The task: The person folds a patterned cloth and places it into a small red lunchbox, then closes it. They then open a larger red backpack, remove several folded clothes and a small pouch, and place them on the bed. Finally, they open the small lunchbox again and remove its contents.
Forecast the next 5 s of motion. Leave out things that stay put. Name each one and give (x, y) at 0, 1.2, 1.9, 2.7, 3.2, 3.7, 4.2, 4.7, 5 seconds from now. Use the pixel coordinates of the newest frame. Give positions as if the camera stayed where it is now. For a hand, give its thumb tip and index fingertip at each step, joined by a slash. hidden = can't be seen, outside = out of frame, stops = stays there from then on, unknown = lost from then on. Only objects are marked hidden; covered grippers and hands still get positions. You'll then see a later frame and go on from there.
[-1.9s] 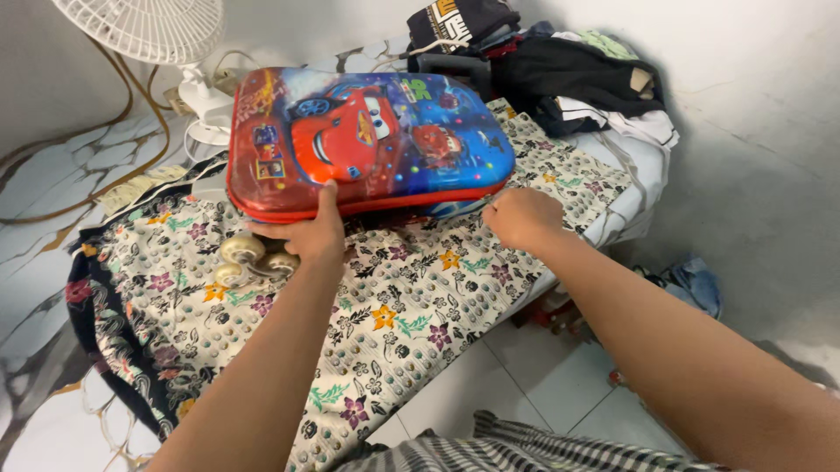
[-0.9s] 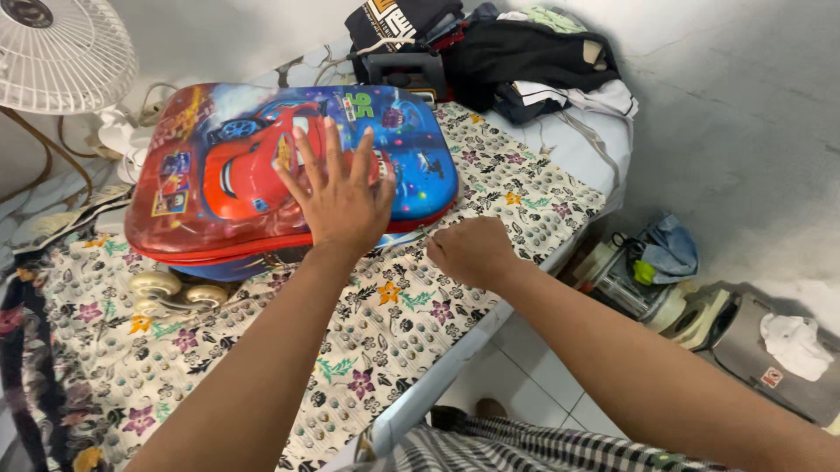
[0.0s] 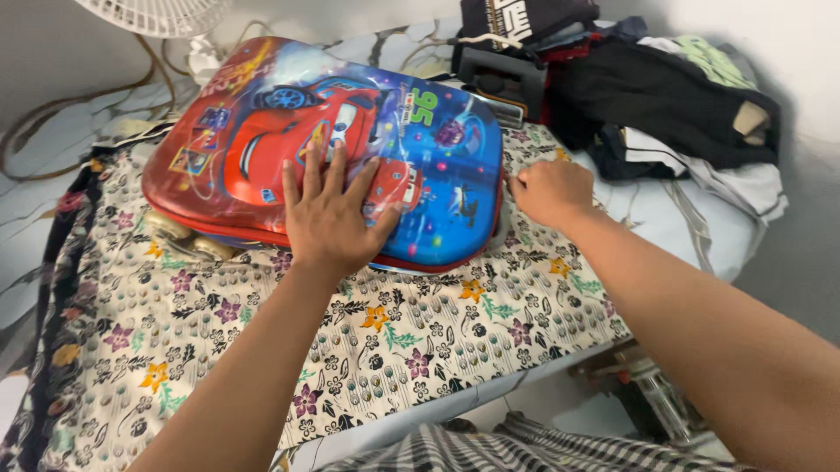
red and blue Cars suitcase: (328, 160) (342, 160) (341, 182) (353, 163) (345, 150) (383, 181) (369, 169) stops
left hand: (397, 209)/(373, 159) (303, 206)/(225, 252) (243, 220)/(257, 198) (218, 142)/(256, 124) (281, 3)/(313, 27) (333, 76)/(313, 86) (362, 164)/(335, 116) (319, 199)/(262, 144) (369, 217)/(341, 163)
right hand: (510, 182)/(523, 193) (525, 136)/(541, 128) (413, 83)/(423, 104) (433, 84)/(436, 95) (465, 170)/(465, 175) (466, 212)/(461, 213) (416, 285)/(433, 307) (353, 331)/(355, 329) (368, 323)/(377, 362)

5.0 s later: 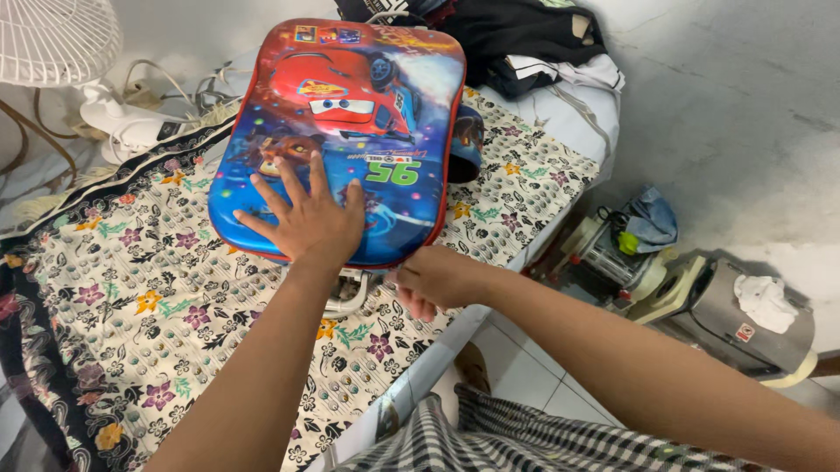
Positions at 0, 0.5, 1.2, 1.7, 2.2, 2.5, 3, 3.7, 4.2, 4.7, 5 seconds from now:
red and blue Cars suitcase: (341, 147) (343, 145) (349, 140) (352, 147) (337, 156) (327, 166) (321, 161) (325, 163) (334, 156) (346, 150) (342, 157)
left hand: (356, 186)/(311, 151) (354, 190)/(310, 156) (355, 186)/(304, 159) (436, 124)/(398, 89) (413, 140)/(376, 102) (403, 142)/(366, 117) (449, 104)/(410, 67) (451, 127)/(417, 63) (456, 148)/(431, 80) (333, 204)/(261, 180) (273, 238)/(205, 239)
right hand: (391, 275)/(412, 305) (446, 248)/(479, 258) (455, 154)/(476, 162) (460, 146)/(480, 152) (455, 125)/(472, 130) (455, 111)/(471, 116) (462, 101)/(477, 108) (430, 55)/(440, 59) (439, 45)/(448, 52) (437, 132)/(444, 155) (438, 160)/(437, 162)

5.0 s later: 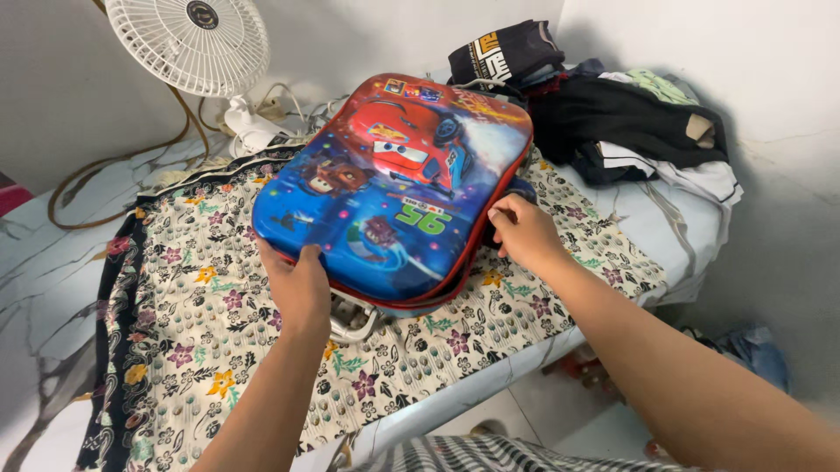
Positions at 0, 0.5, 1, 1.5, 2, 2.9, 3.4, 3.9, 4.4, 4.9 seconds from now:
red and blue Cars suitcase: (396, 190) (356, 221) (380, 221) (391, 211) (395, 209) (392, 209) (384, 211) (378, 212) (377, 213) (375, 203)
left hand: (313, 248)/(260, 234) (245, 176)/(183, 121) (279, 212)/(230, 161) (289, 214)/(245, 163) (299, 211)/(244, 169) (295, 208)/(236, 169) (281, 193)/(216, 171) stops
right hand: (490, 213)/(489, 215) (485, 222)/(503, 181) (453, 229)/(463, 219) (507, 238)/(518, 249) (507, 230)/(512, 235) (497, 223)/(513, 186) (500, 206)/(523, 166) (504, 203)/(514, 204) (506, 218)/(518, 197) (510, 210)/(530, 202)

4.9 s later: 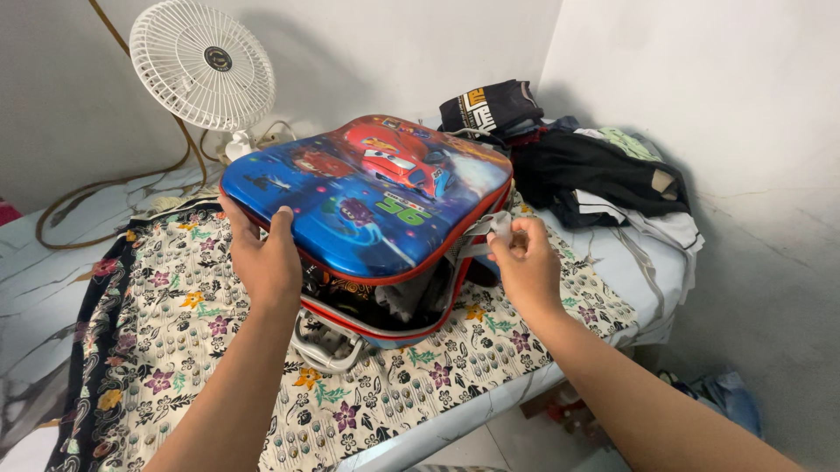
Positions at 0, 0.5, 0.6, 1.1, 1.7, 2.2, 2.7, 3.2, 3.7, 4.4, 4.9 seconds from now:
red and blue Cars suitcase: (371, 227) (370, 232) (369, 234) (405, 225) (403, 229) (409, 244) (412, 240) (412, 239) (410, 238) (416, 235) (410, 245)
left hand: (285, 213)/(223, 195) (287, 202)/(219, 186) (289, 195)/(219, 179) (301, 106)/(261, 61) (328, 200)/(295, 173) (327, 180)/(340, 191) (351, 181)/(328, 179) (346, 179)/(323, 178) (344, 174)/(319, 177) (363, 136)/(333, 126) (327, 232)/(312, 221)
right hand: (491, 239)/(507, 233) (494, 230)/(525, 214) (509, 232)/(528, 215) (516, 134)/(523, 93) (515, 135)/(527, 88) (529, 130)/(539, 79) (537, 126)/(545, 77) (531, 130)/(543, 81) (531, 129)/(538, 80) (540, 110)/(561, 51) (523, 144)/(528, 129)

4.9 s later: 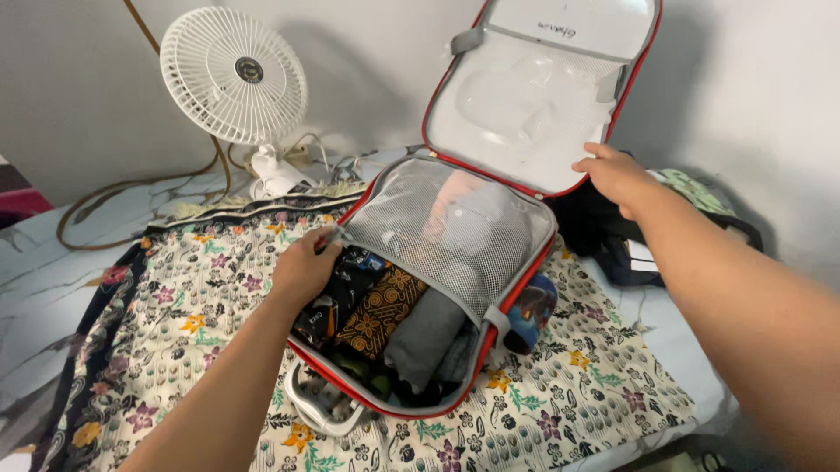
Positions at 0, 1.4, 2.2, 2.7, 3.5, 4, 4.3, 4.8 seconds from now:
red and blue Cars suitcase: (427, 269) (409, 255) stops
rolled black patterned garment: (341, 291) (328, 266) (313, 278) (262, 257) (446, 175) (597, 246) (593, 249) (585, 269)
rolled orange batik and grey garments: (407, 325) (407, 325) (349, 312) (354, 316) (649, 181) (687, 288) (678, 281) (678, 298)
left hand: (339, 243)/(327, 227) (337, 291)/(316, 258) (308, 299)/(305, 280) (249, 299)/(259, 295) (432, 201)/(434, 205) (601, 290)/(573, 275) (605, 305)/(584, 288) (452, 233)/(454, 224)
right hand: (578, 169)/(589, 150) (381, 326)/(377, 279) (382, 309)/(367, 288) (384, 334)/(362, 292) (653, 163)/(659, 153) (625, 318)/(645, 273) (619, 326)/(630, 266) (533, 218)/(526, 203)

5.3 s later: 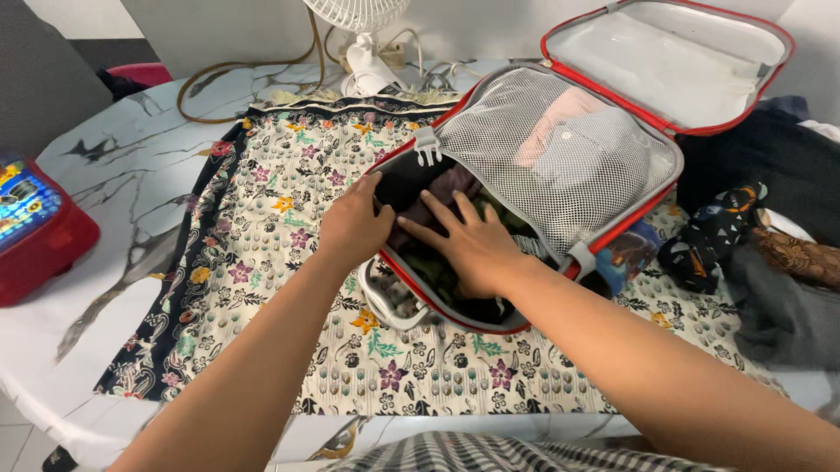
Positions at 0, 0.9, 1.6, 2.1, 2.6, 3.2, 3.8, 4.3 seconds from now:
rolled maroon and olive garments: (446, 216) (467, 176) (769, 83) (825, 205) (813, 233) (817, 241) stops
folded black and cream floral garments: (400, 186) (396, 182) (458, 134) (819, 87) outside (802, 162) stops
white and teal leaf-print garment: hidden hidden (452, 209) (452, 209) (452, 209) (452, 209) (429, 212) (418, 182)
rolled green and black striped garments: (493, 275) (493, 275) (493, 275) (493, 275) (493, 275) (493, 275) (464, 253) (463, 239)
left hand: (387, 207)/(373, 172) (412, 207)/(373, 177) (433, 140)/(399, 168) (787, 91)/(743, 111) (801, 154)/(788, 117) (406, 155)/(396, 152) (446, 223)/(381, 180) (409, 186)/(391, 183)
right hand: (467, 288)/(400, 221) (471, 197)/(474, 168) (793, 85)/(785, 70) outside/(837, 169) (809, 289)/(760, 223) (592, 162)/(583, 140) (491, 293)/(440, 240) (480, 272)/(464, 220)

